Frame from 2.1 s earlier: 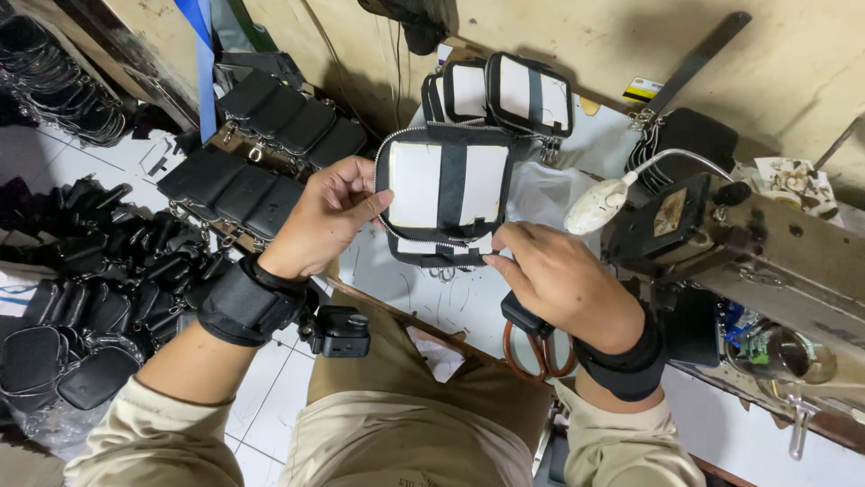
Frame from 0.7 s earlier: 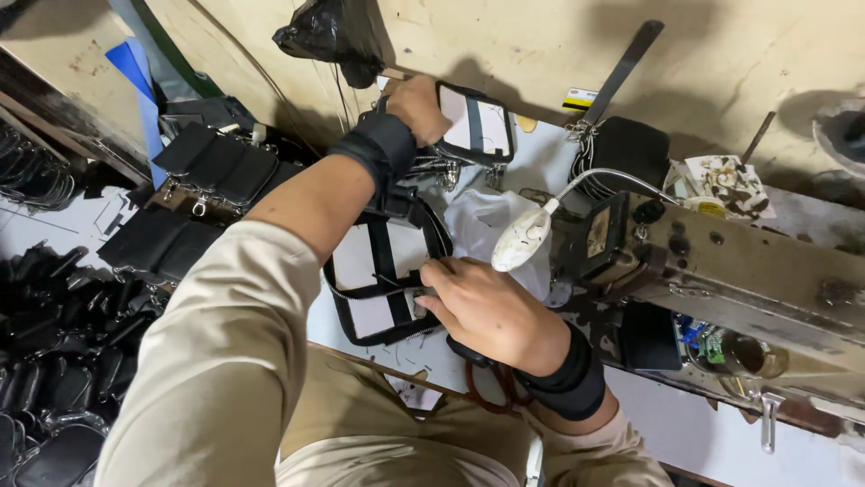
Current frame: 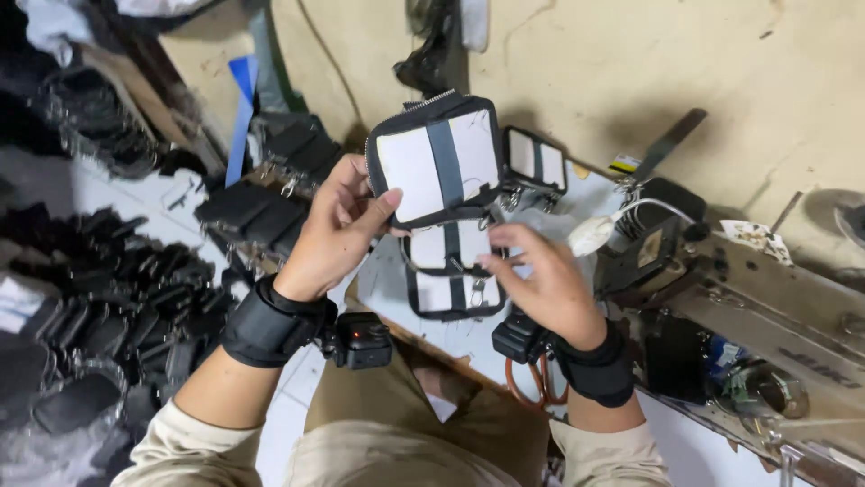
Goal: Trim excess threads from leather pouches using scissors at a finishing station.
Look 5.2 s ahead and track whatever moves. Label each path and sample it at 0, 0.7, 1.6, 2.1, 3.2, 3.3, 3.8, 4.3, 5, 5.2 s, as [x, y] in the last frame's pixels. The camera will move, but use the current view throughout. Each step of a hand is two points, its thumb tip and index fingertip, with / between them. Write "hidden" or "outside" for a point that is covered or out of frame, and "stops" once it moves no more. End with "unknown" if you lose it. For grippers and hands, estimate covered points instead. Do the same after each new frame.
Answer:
white pouch with black trim and stripe: [438, 161] [407, 244] [402, 252] [399, 251] [398, 256] [399, 255] [398, 256] stops
left hand: [401, 190]/[398, 174] [383, 258]/[379, 234] [396, 270]/[380, 239] [397, 271]/[377, 241] [395, 272]/[376, 245] [396, 272]/[377, 246] [392, 271]/[376, 246] stops
right hand: [483, 259]/[490, 233] [455, 270]/[450, 270] [450, 281]/[447, 279] [441, 284]/[441, 282] [438, 286]/[436, 286] [438, 286]/[437, 285] [440, 285]/[441, 284] [440, 284]/[438, 285] [449, 278]/[447, 278] [433, 282]/[435, 283]

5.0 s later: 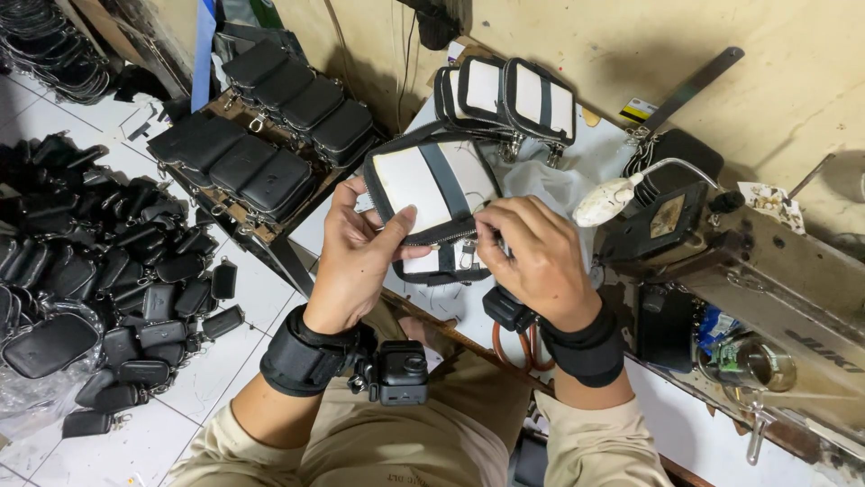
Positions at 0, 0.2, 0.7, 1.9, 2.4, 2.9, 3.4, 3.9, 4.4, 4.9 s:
white pouch with black trim and stripe: [432, 187] [435, 186] [428, 195] [402, 214] [403, 200] [410, 189] [411, 187] [425, 192] [427, 197] [418, 201]
orange-handled scissors: [519, 344] [519, 344] [519, 344] hidden [539, 305] [527, 378] [538, 356] [514, 370] [476, 337] [511, 329]
left hand: [409, 209]/[391, 181] [412, 209]/[392, 181] [407, 212]/[388, 183] [371, 239]/[356, 208] [367, 216]/[361, 197] [375, 208]/[366, 189] [374, 205]/[366, 186] [389, 213]/[376, 192] stops
right hand: [479, 220]/[477, 219] [463, 222]/[464, 224] [452, 236]/[450, 225] [451, 261]/[442, 256] [537, 340]/[559, 304] [521, 411]/[528, 353] [526, 384]/[539, 339] [533, 429]/[503, 387] [514, 373]/[462, 351] [548, 385]/[490, 331]

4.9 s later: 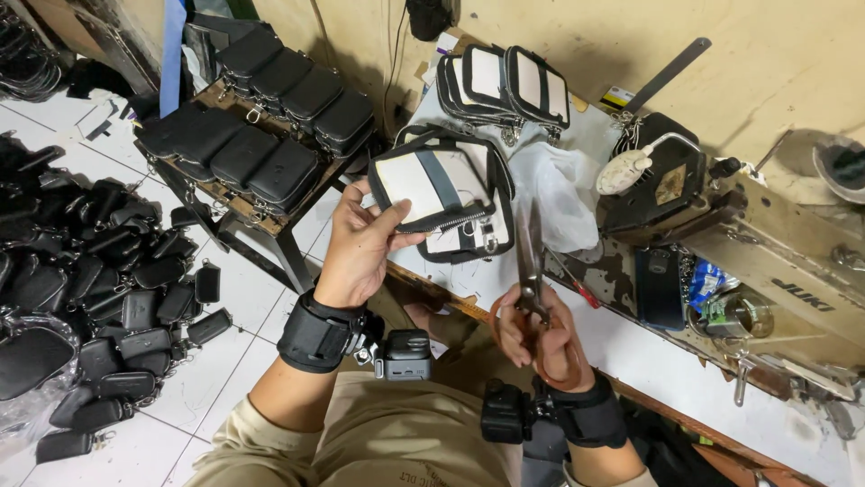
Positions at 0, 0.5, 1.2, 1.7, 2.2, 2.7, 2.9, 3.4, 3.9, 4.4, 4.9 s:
white pouch with black trim and stripe: [431, 184] [424, 172] [426, 174] [420, 173] [460, 183] [464, 169] [458, 166] [461, 154] [457, 153] [444, 152] [456, 156]
orange-handled scissors: [532, 291] [504, 282] [499, 273] [550, 266] [552, 201] [542, 186] [536, 185] [545, 192] [543, 192] [526, 271] [511, 294]
left hand: [402, 200]/[389, 181] [405, 200]/[381, 179] [406, 200]/[385, 175] [373, 198]/[373, 185] [411, 207]/[379, 170] [469, 225]/[430, 165] [458, 208]/[435, 177] [449, 199]/[445, 191] [436, 192]/[434, 194] [430, 200]/[430, 195] [436, 208]/[440, 203]
right hand: [566, 338]/[503, 301] [484, 314]/[514, 275] [499, 302]/[507, 269] [525, 268]/[540, 261] [512, 205]/[530, 191] [503, 189]/[523, 173] [498, 191]/[519, 176] [506, 193]/[525, 180] [496, 198]/[518, 183] [548, 294]/[502, 289] [543, 294]/[493, 317]

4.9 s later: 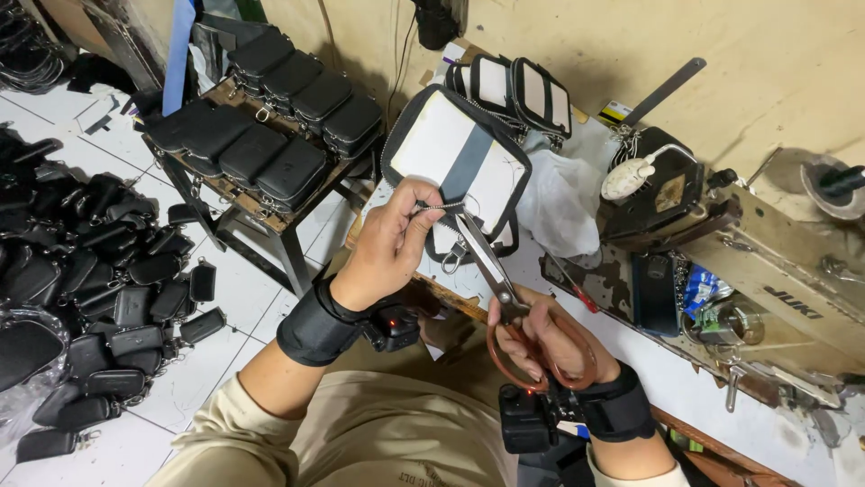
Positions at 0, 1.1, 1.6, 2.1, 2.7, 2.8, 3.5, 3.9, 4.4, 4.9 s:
white pouch with black trim and stripe: [458, 160] [439, 188] [438, 190] [434, 191] [433, 192] [433, 194] [437, 191] [445, 205] stops
orange-handled scissors: [508, 298] [482, 220] [518, 214] [479, 230] [480, 228] [491, 221] [482, 229] [541, 225] [511, 242] [557, 226]
left hand: [436, 211]/[441, 206] [449, 224]/[448, 220] [449, 228]/[449, 221] [453, 228]/[452, 224] [450, 229]/[449, 227] [450, 228]/[450, 227] [448, 229]/[448, 228] [444, 226]/[442, 223] [456, 236]/[456, 233] [449, 231]/[447, 228]
right hand: [540, 298]/[489, 321] [470, 232]/[482, 210] [482, 234]/[494, 214] [469, 241]/[477, 221] [474, 238]/[481, 218] [477, 237]/[485, 219] [465, 248]/[477, 221] [508, 228]/[529, 210] [480, 247]/[493, 222] [524, 229]/[543, 216]

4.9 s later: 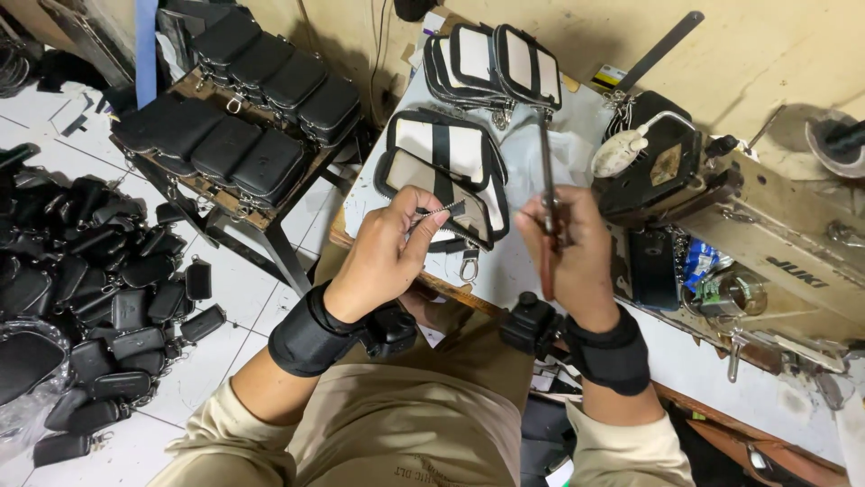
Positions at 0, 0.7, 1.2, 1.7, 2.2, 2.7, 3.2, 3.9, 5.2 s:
white pouch with black trim and stripe: [437, 189] [436, 181] [438, 184] [454, 189] [446, 220] [448, 235] [460, 252] [456, 247] [448, 251]
orange-handled scissors: [550, 206] [522, 283] [518, 284] [546, 228] [541, 214] [567, 230] [500, 221] [526, 184] [494, 217]
left hand: [437, 219]/[436, 215] [443, 221]/[441, 218] [443, 224]/[442, 219] [450, 236]/[453, 227] [401, 203]/[385, 146] [441, 210]/[432, 190] [462, 225]/[460, 206] [459, 225]/[455, 222] [455, 218]/[455, 211]
right hand: [516, 211]/[535, 196] [506, 307]/[521, 280] [500, 303]/[516, 286] [524, 235]/[521, 235] [499, 227]/[517, 216] [526, 209]/[542, 204] [487, 210]/[492, 203] [485, 206]/[503, 188] [470, 215]/[484, 200]

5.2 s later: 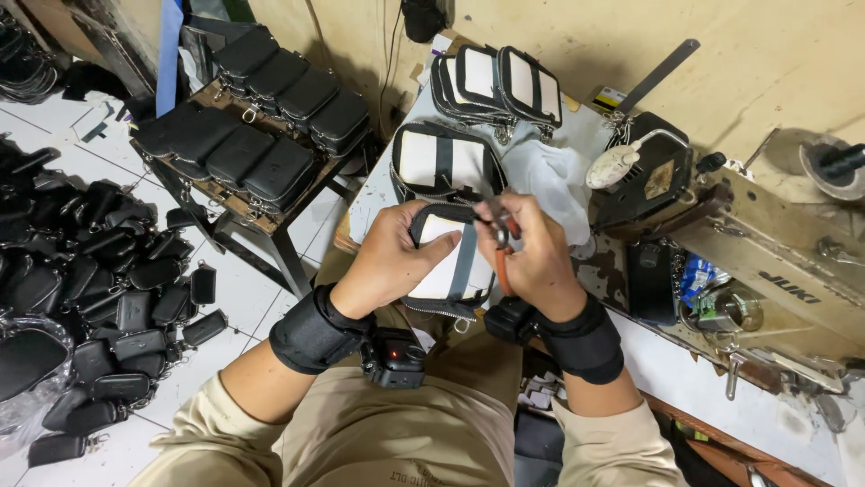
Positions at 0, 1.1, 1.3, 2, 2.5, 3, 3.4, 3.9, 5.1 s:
orange-handled scissors: [499, 227] [487, 228] [491, 229] [526, 217] [523, 257] [509, 252] [540, 250] [541, 241] [493, 237]
left hand: [462, 227]/[462, 219] [464, 228]/[460, 215] [459, 224]/[458, 214] [448, 223]/[445, 208] [442, 217]/[438, 200] [444, 222]/[438, 203] [443, 222]/[438, 194] [452, 236]/[454, 172] [433, 212]/[439, 207]
right hand: [476, 225]/[490, 210] [478, 226]/[481, 210] [472, 228]/[483, 211] [496, 213]/[506, 200] [500, 274]/[527, 248] [490, 273]/[516, 249] [509, 249]/[528, 244] [505, 242]/[521, 232] [474, 237]/[484, 220]

